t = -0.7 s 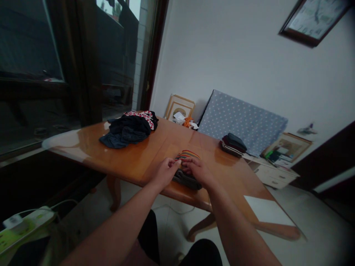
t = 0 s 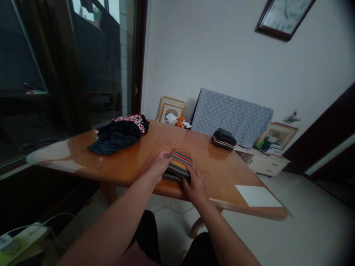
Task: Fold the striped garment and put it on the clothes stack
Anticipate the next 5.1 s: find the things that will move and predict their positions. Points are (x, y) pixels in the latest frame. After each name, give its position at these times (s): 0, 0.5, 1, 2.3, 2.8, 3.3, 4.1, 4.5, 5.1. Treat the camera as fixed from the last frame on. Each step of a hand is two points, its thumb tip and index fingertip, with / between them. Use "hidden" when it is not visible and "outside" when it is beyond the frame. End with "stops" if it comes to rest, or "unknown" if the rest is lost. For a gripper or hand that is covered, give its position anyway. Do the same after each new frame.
left hand: (174, 161)/(173, 155) (169, 161)/(171, 155) (181, 173)/(183, 166) (180, 173)/(181, 165) (180, 172)/(182, 165) (180, 172)/(181, 165) (181, 173)/(182, 165) (183, 167)/(183, 165) (184, 168)/(183, 164)
right hand: (186, 179)/(188, 168) (188, 183)/(185, 171) (189, 164)/(184, 158) (168, 147)/(170, 152) (170, 154)/(170, 154) (169, 147)/(168, 152) (192, 151)/(191, 154) (198, 172)/(195, 173) (187, 181)/(189, 172)

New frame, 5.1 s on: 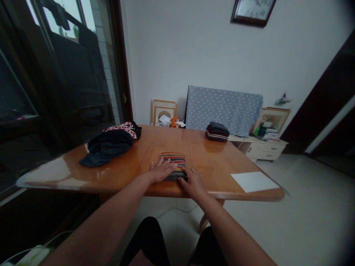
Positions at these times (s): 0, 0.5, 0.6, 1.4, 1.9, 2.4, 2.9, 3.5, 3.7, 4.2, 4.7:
right hand: (180, 179)/(182, 169) (180, 176)/(182, 171) (180, 177)/(182, 172) (190, 180)/(187, 174) (187, 182)/(184, 181) (175, 161)/(177, 155) (175, 163)/(180, 157) (183, 153)/(181, 152) (181, 149)/(179, 148) (173, 157)/(172, 156) (173, 157)/(172, 156)

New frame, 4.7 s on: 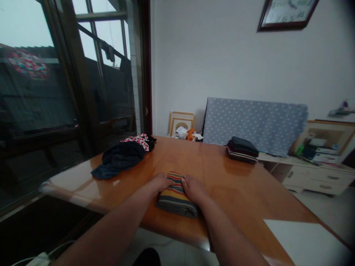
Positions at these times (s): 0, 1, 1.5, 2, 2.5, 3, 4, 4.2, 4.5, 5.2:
multicolored striped garment: (178, 194) (195, 187) (193, 184) (192, 185) (190, 185) (190, 187) (192, 189) (191, 189) (191, 189) (193, 187)
left hand: (176, 184)/(174, 183) (187, 180)/(184, 174) (186, 168)/(184, 170) (187, 169)/(183, 172) (177, 163)/(178, 167) (185, 171)/(184, 168) (184, 169)/(185, 170) (183, 167)/(184, 168) (183, 165)/(185, 168) (176, 160)/(179, 162)
right hand: (182, 180)/(182, 177) (203, 168)/(200, 169) (205, 173)/(204, 177) (189, 178)/(193, 172) (189, 181)/(194, 173) (192, 179)/(196, 173) (191, 181)/(195, 175) (190, 181)/(193, 175) (188, 175)/(191, 171) (185, 181)/(186, 174)

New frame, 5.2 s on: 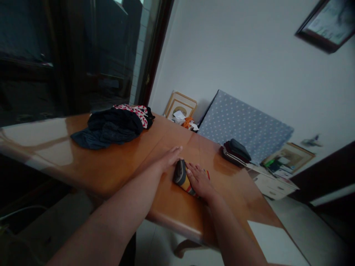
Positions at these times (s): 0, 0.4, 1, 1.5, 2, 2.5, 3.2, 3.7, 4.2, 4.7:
left hand: (182, 148)/(183, 151) (177, 155)/(177, 157) (179, 178)/(178, 179) (178, 187)/(175, 187) (180, 187)/(173, 190) (173, 189)/(169, 195) (176, 171)/(177, 172) (179, 179)/(180, 178) (175, 174)/(175, 172) unknown

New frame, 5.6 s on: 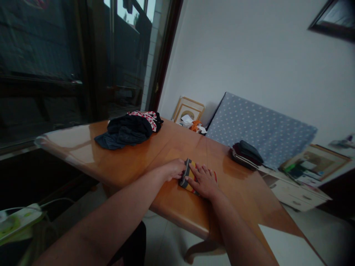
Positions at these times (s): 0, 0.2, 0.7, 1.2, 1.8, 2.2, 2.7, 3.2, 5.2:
left hand: (188, 170)/(190, 169) (188, 172)/(188, 172) (189, 162)/(191, 163) (200, 168)/(196, 162) (201, 174)/(195, 163) (201, 174)/(194, 162) (213, 172)/(205, 161) (212, 179)/(206, 167) (215, 186)/(207, 167)

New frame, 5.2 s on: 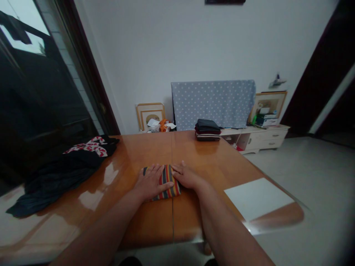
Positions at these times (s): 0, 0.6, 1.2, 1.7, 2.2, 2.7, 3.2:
left hand: (172, 184)/(165, 167) (172, 183)/(165, 167) (171, 184)/(164, 167) (171, 187)/(164, 167) (170, 188)/(163, 168) (169, 191)/(164, 168) (158, 181)/(157, 169)
right hand: (172, 174)/(171, 167) (174, 174)/(173, 168) (170, 169)/(168, 162) (169, 174)/(168, 167) (169, 162)/(170, 159) (157, 174)/(160, 168) (157, 176)/(164, 168)

